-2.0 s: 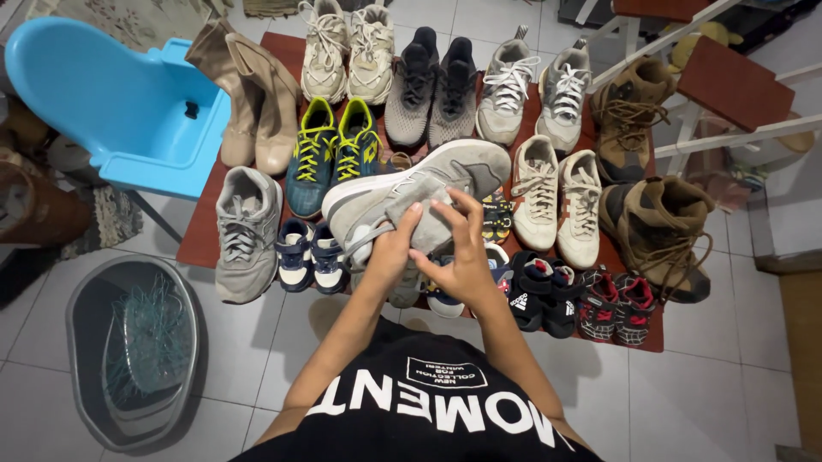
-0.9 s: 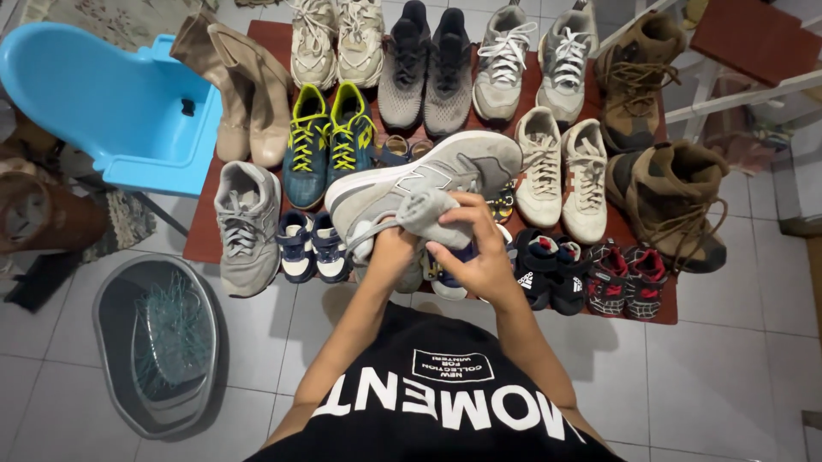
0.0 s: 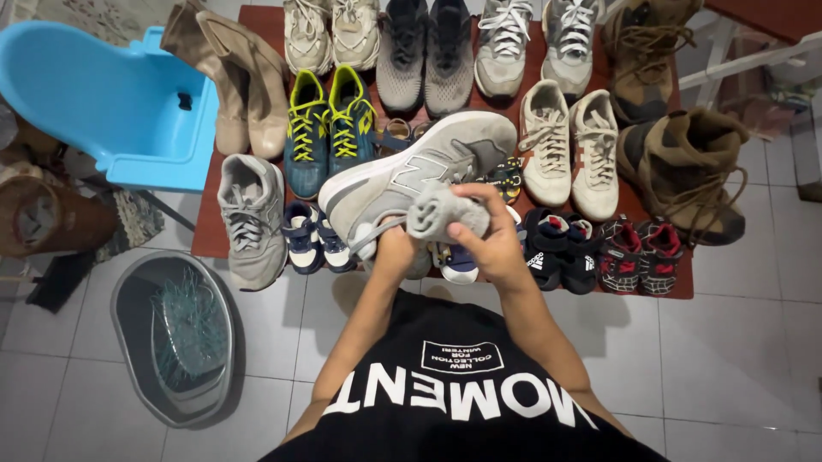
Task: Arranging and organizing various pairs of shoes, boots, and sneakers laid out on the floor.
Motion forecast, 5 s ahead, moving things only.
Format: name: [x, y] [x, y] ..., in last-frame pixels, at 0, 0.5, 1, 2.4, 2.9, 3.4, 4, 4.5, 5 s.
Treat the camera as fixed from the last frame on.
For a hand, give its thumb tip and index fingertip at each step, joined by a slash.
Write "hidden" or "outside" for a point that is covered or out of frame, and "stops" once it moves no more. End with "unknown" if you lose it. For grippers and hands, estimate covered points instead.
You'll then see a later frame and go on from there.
gray New Balance sneaker: [414, 173] [408, 183] [411, 176] [365, 160] [267, 156] [157, 161] [98, 194] [68, 226] [88, 210]
gray cleaning cloth: [446, 213] [470, 189] [532, 133] [422, 198] [335, 219] [262, 186] [156, 196] [231, 228] [280, 249]
left hand: [424, 216]/[430, 213] [436, 231]/[436, 220] [443, 230]/[443, 215] [401, 195]/[411, 188] [276, 199]/[292, 187] [161, 213]/[186, 180] [128, 222]/[142, 194] [107, 245]/[126, 215] [108, 201]/[125, 208]
right hand: [451, 229]/[460, 193] [483, 211]/[477, 188] [517, 155]/[514, 147] [441, 205]/[431, 192] [345, 230]/[336, 212] [274, 210]/[261, 188] [179, 220]/[149, 196] [204, 204]/[200, 184] [289, 247]/[286, 234]

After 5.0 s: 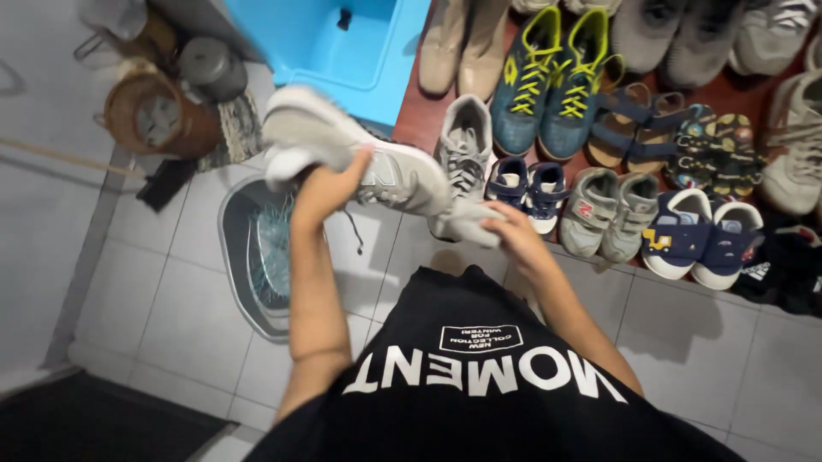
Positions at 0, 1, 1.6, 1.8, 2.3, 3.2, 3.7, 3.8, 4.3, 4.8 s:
gray New Balance sneaker: [360, 157] [391, 158] [401, 155] [403, 154] [395, 149] stops
gray cleaning cloth: [470, 223] [580, 238] [578, 235] [578, 235] [558, 222] [462, 216] hidden hidden hidden [471, 194]
left hand: [349, 147]/[343, 155] [423, 143]/[412, 132] [431, 136]/[417, 126] [428, 119]/[418, 117] [422, 132]/[421, 127] [472, 157]/[468, 153] [462, 148]/[459, 144] [463, 148]/[460, 143] [444, 163]/[443, 141] [457, 185]/[447, 152]
right hand: [483, 224]/[477, 209] [595, 242]/[595, 225] [593, 239]/[593, 221] [592, 239]/[592, 221] [569, 226]/[570, 210] [466, 213]/[474, 203] [435, 175]/[454, 149] [437, 174]/[452, 151] [469, 168]/[475, 168] [485, 164]/[490, 171]

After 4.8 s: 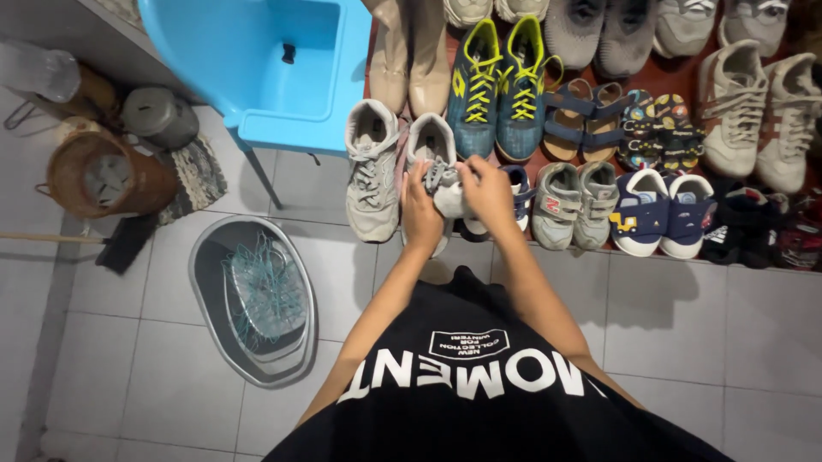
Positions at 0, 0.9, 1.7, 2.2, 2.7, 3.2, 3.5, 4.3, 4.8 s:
gray cleaning cloth: [450, 198] [521, 236] [574, 207] [505, 181] [480, 188] [468, 201] [455, 195] [476, 189] [476, 189]
gray shoelace: [435, 173] [462, 184] [439, 170] [421, 171] [416, 180] [401, 196] stops
left hand: [434, 191]/[419, 161] [445, 177]/[436, 169] [312, 152]/[322, 153] [327, 168]/[333, 166] [376, 165]/[383, 164] [421, 147]/[425, 147] [448, 159]/[451, 158] [497, 178]/[496, 167] [679, 161]/[680, 154]
right hand: [457, 166]/[464, 171] [515, 202]/[514, 213] [588, 177]/[591, 180] [520, 162]/[522, 160] [493, 167]/[496, 163] [486, 179]/[493, 175] [475, 168]/[483, 167] [648, 198]/[642, 194] outside

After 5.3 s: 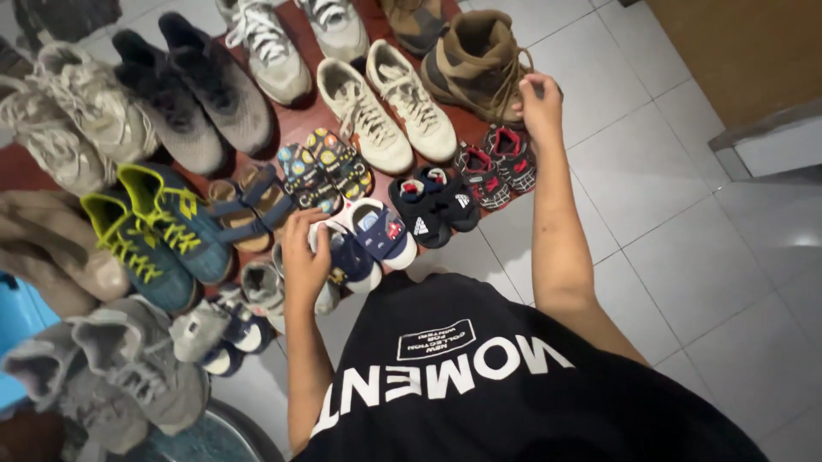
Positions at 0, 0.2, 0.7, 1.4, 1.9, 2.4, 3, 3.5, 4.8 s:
brown boot lace: [514, 85] [510, 74] [515, 62] [525, 31] outside outside [504, 45] [497, 51] outside
left hand: [321, 226]/[323, 218] [312, 195]/[313, 188] [345, 138]/[347, 132] [508, 43]/[518, 12] [496, 49]/[509, 21] [512, 51]/[512, 39] [493, 53]/[500, 24] stops
right hand: [524, 79]/[525, 76] [522, 59]/[525, 59] [523, 43]/[524, 42] [521, 30]/[524, 33] outside outside [497, 42]/[500, 43] [490, 36]/[488, 46] outside

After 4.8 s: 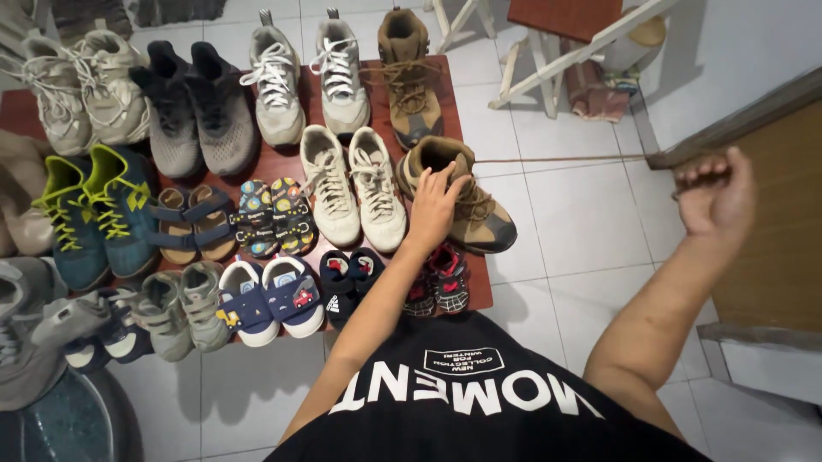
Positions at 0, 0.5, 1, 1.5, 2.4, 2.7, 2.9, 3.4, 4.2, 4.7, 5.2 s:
brown boot lace: [565, 159] [517, 207] [469, 178] stops
cream shoelace: [330, 185] [330, 185] [330, 185] [330, 185] [332, 139] [313, 91] [304, 81] [342, 143] [350, 150] [333, 127] [301, 137]
left hand: [450, 197]/[466, 173] [449, 204]/[463, 185] [356, 198]/[354, 180] [336, 180]/[321, 151] [344, 173]/[330, 132] [345, 173]/[332, 132] [346, 172]/[334, 132] [342, 166]/[340, 141] [337, 151]/[332, 146] [306, 108]/[311, 120] [248, 111]/[260, 123]
right hand: [732, 148]/[721, 170] [549, 219]/[545, 223] [520, 168]/[516, 172] [359, 141]/[365, 141] [339, 110]/[338, 113] [332, 54]/[332, 59] [325, 39]/[325, 44] [343, 137]/[341, 131] [352, 148]/[362, 145] [344, 127]/[352, 128] [337, 106]/[342, 105]

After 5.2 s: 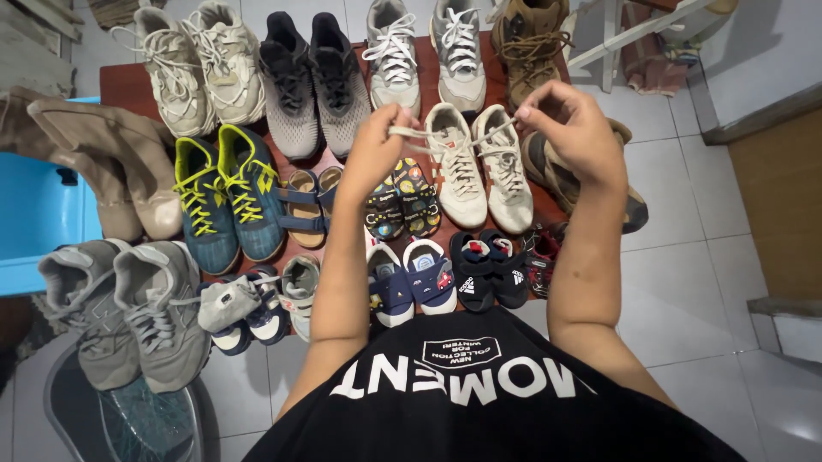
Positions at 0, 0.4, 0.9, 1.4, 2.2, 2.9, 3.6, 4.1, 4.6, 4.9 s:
cream shoelace: [452, 141] [431, 164] [424, 196] [422, 183] stops
cream shoelace: [502, 163] [502, 163] [505, 162] [509, 149] [506, 156] [543, 153] [552, 207] [530, 172] [505, 176] [505, 176]
left hand: [407, 115]/[410, 127] [400, 191]/[408, 173] [432, 181]/[428, 165] [492, 166]/[493, 139] [500, 159]/[499, 152] [505, 166]/[505, 142] [509, 166]/[509, 151] [532, 173]/[519, 166] [498, 157]/[499, 159] [477, 183]/[491, 183]
right hand: [521, 113]/[524, 111] [423, 201]/[415, 187] [519, 158]/[519, 157] [514, 160]/[525, 142] [508, 160]/[517, 157] [559, 147]/[564, 152] [587, 186]/[575, 188] [549, 197]/[546, 201] [592, 214]/[590, 214] [724, 264]/[719, 259]

